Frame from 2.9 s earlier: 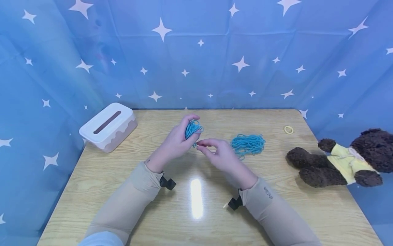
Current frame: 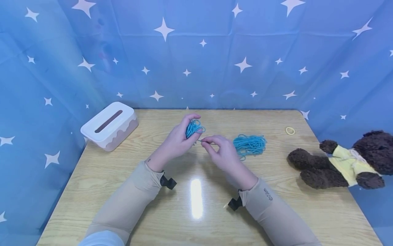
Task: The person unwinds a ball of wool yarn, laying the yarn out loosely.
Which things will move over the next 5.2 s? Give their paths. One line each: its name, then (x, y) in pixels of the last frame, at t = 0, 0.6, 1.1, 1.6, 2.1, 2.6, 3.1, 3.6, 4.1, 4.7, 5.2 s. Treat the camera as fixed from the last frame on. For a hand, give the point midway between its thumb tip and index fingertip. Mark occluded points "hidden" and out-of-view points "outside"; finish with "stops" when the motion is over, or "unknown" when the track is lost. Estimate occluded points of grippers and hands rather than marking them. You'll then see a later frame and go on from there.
right hand: (207, 142) (237, 132) (263, 133) (266, 137) (246, 129) (209, 141) (221, 135) (257, 120) (273, 125) (270, 136) (214, 137)

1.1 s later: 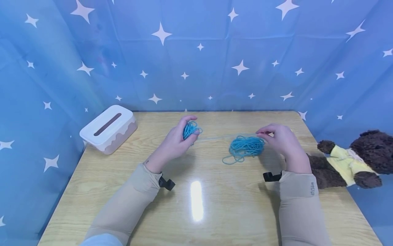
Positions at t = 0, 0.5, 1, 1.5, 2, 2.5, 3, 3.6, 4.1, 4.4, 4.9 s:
right hand: (261, 134) (265, 138) (244, 130) (208, 143) (220, 136) (255, 121) (271, 126) (268, 137) (212, 139) (204, 144) (224, 134)

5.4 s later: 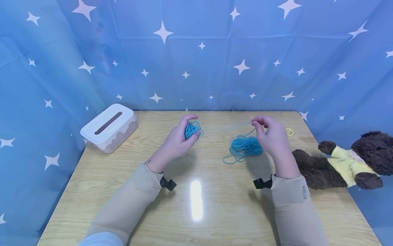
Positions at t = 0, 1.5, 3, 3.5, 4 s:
right hand: (258, 122) (207, 142) (265, 127) (275, 140) (259, 128)

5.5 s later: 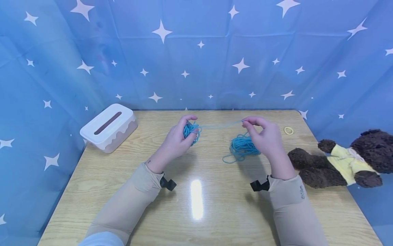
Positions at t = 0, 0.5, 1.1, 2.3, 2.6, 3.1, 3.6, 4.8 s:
right hand: (248, 122) (268, 123) (259, 131) (212, 146) (231, 133) (258, 119) (270, 125) (215, 137)

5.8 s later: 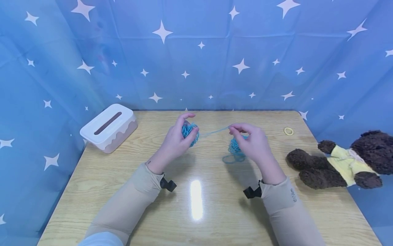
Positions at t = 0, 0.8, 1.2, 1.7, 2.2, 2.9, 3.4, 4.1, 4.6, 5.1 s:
blue wool yarn ball: (190, 133) (190, 132) (187, 131) (188, 131) (190, 132) (192, 134) (195, 139) (192, 139) (191, 137) (188, 135)
left hand: (201, 122) (200, 122) (198, 120) (199, 121) (202, 123) (207, 131) (210, 143) (206, 143) (205, 140) (202, 135)
right hand: (235, 128) (269, 121) (271, 128) (269, 134) (208, 141) (216, 139) (227, 131) (246, 122) (270, 123) (271, 136)

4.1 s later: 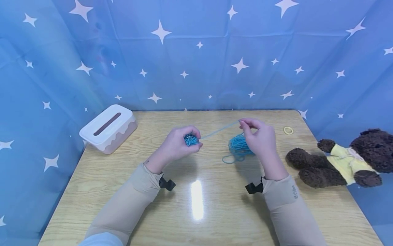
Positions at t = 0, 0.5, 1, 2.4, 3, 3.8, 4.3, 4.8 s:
left hand: (205, 143) (204, 140) (202, 135) (207, 143) stops
right hand: (245, 122) (269, 122) (271, 135) (236, 125) (266, 116) (269, 133) (212, 139) (217, 136)

